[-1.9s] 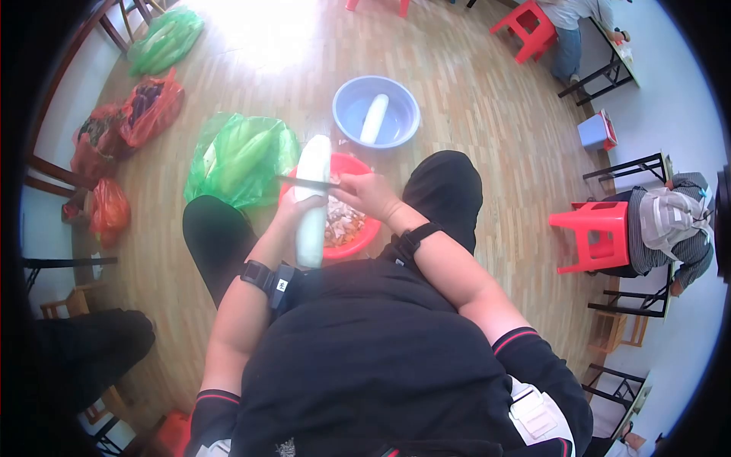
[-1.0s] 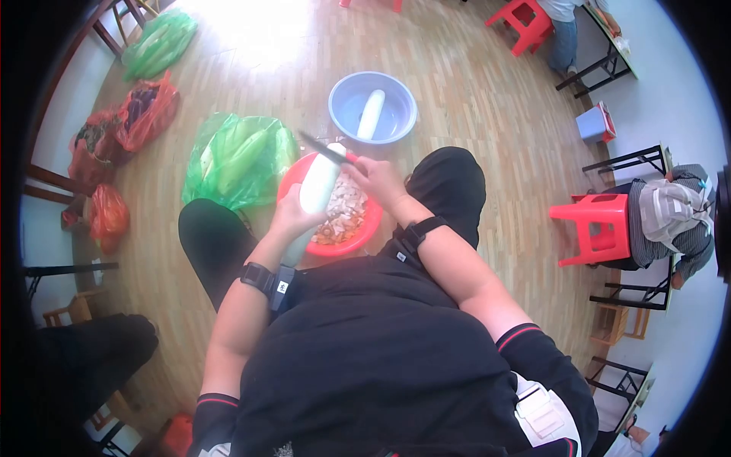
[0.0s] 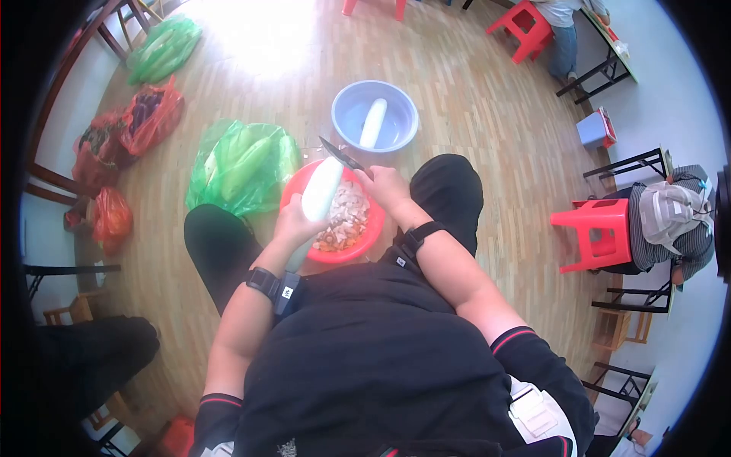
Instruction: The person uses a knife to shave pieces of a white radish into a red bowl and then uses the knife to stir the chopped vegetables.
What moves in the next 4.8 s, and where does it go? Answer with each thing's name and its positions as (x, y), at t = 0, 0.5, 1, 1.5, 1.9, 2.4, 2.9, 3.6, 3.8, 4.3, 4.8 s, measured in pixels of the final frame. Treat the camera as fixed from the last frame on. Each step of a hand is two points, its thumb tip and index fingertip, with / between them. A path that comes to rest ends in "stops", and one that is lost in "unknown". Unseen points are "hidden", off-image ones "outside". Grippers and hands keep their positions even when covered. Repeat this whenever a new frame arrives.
red-handled knife: (346, 159) (334, 167) (323, 191) (322, 189) (344, 160) (320, 202) (345, 155) (334, 162) (319, 194) (359, 165) (323, 182)
left hand: (324, 223)/(305, 203) (327, 221)/(304, 201) (324, 220)/(306, 198) (325, 219)/(306, 193) (326, 218)/(303, 200) (328, 219)/(314, 188) (329, 215)/(313, 200) (326, 208)/(323, 194) (327, 207)/(324, 192) (332, 216)/(328, 197) (328, 213)/(318, 197)
right hand: (356, 173)/(366, 178) (344, 182)/(353, 185) (334, 198)/(346, 197) (335, 199)/(350, 201) (355, 174)/(363, 178) (331, 208)/(346, 207) (354, 169)/(362, 177) (348, 175)/(359, 181) (333, 199)/(347, 199) (364, 165)/(374, 177) (339, 188)/(354, 191)

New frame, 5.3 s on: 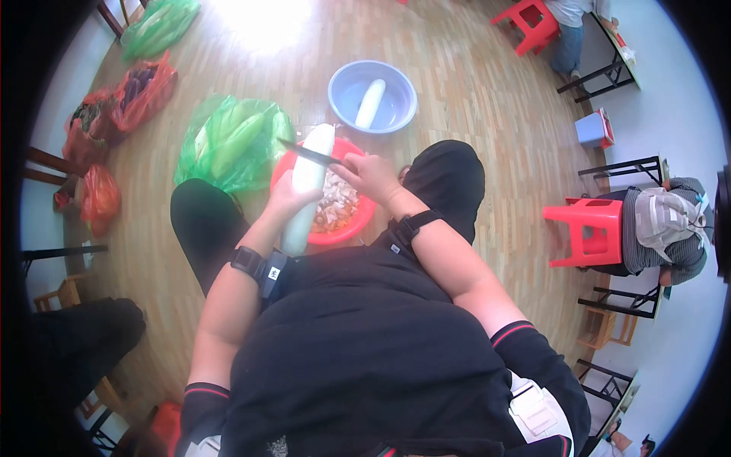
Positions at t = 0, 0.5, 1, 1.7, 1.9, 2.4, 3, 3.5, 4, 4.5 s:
red-handled knife: (319, 158) (333, 139) (323, 140) (333, 133) (319, 151) (317, 154) (348, 120) (324, 136) (346, 122) (346, 122)
left hand: (318, 193)/(308, 175) (321, 193)/(308, 177) (308, 175)/(314, 171) (305, 173)/(318, 174) (307, 174)/(321, 174) (304, 175)/(320, 176) (305, 181)/(320, 185) (299, 178)/(317, 184) (297, 178)/(315, 183) (290, 179)/(309, 185)
right hand: (334, 167)/(349, 172) (347, 154)/(359, 160) (334, 159)/(348, 166) (343, 149)/(357, 159) (332, 165)/(348, 171) (330, 167)/(351, 171) (355, 137)/(365, 150) (337, 154)/(352, 162) (356, 138)/(363, 153) (353, 142)/(363, 157)

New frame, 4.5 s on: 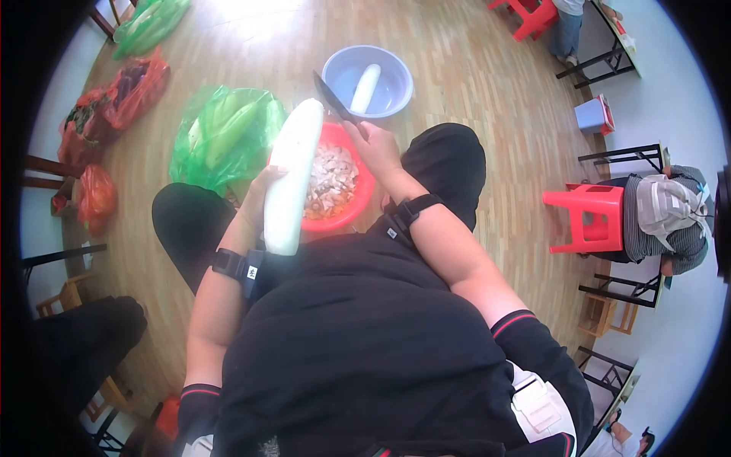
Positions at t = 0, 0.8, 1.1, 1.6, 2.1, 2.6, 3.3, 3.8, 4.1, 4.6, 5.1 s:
large white radish: (290, 175) (295, 174) (289, 173) (289, 159) (287, 153) (292, 155) (290, 166) (287, 167) (289, 169) (286, 162) (294, 160)
red-handled knife: (338, 106) (317, 124) (337, 113) (310, 108) (302, 113) (312, 128) (314, 144) (309, 144) (310, 144) (312, 135) (314, 124)
left hand: (281, 165)/(302, 171) (289, 167)/(304, 175) (286, 166)/(300, 174) (275, 145)/(302, 140) (272, 143)/(297, 138) (283, 142)/(306, 140) (281, 156)/(305, 147) (280, 161)/(301, 147) (282, 162)/(304, 151) (279, 159)/(301, 141) (285, 158)/(309, 155)
right hand: (346, 125)/(357, 141) (336, 140)/(346, 144) (344, 135)/(350, 139) (310, 135)/(315, 123) (314, 127)/(309, 122) (697, 173)/(690, 194) unknown

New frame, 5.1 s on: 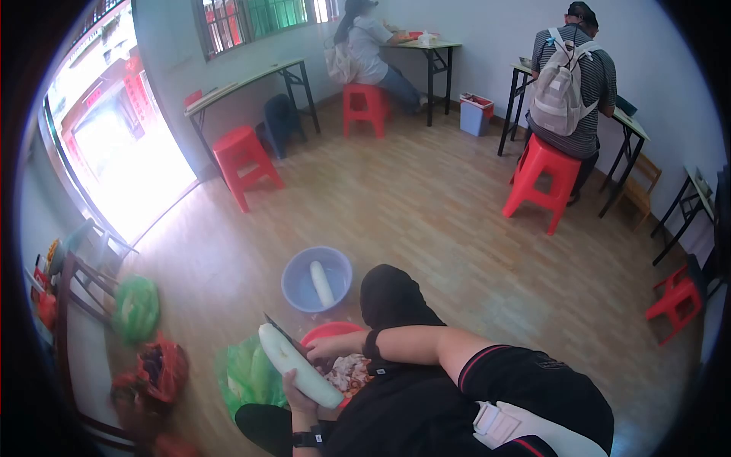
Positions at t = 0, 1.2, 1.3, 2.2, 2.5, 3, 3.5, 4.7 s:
red-handled knife: (292, 342) (296, 309) (299, 320) (298, 321) (296, 348) (294, 332) (302, 316) (303, 312)
left hand: (289, 370)/(304, 359) (305, 368)/(301, 362) (305, 367)/(300, 363) (302, 370)/(312, 363) (300, 369)/(311, 362) (299, 372)/(313, 365) (298, 372)/(312, 367) (320, 367)/(309, 359)
right hand: (309, 361)/(306, 362) (315, 319)/(315, 321) (316, 327)/(320, 332) (313, 325)/(326, 326) (311, 343)/(322, 341) (311, 334)/(319, 335) (314, 321)/(325, 330) (306, 325)/(307, 331)

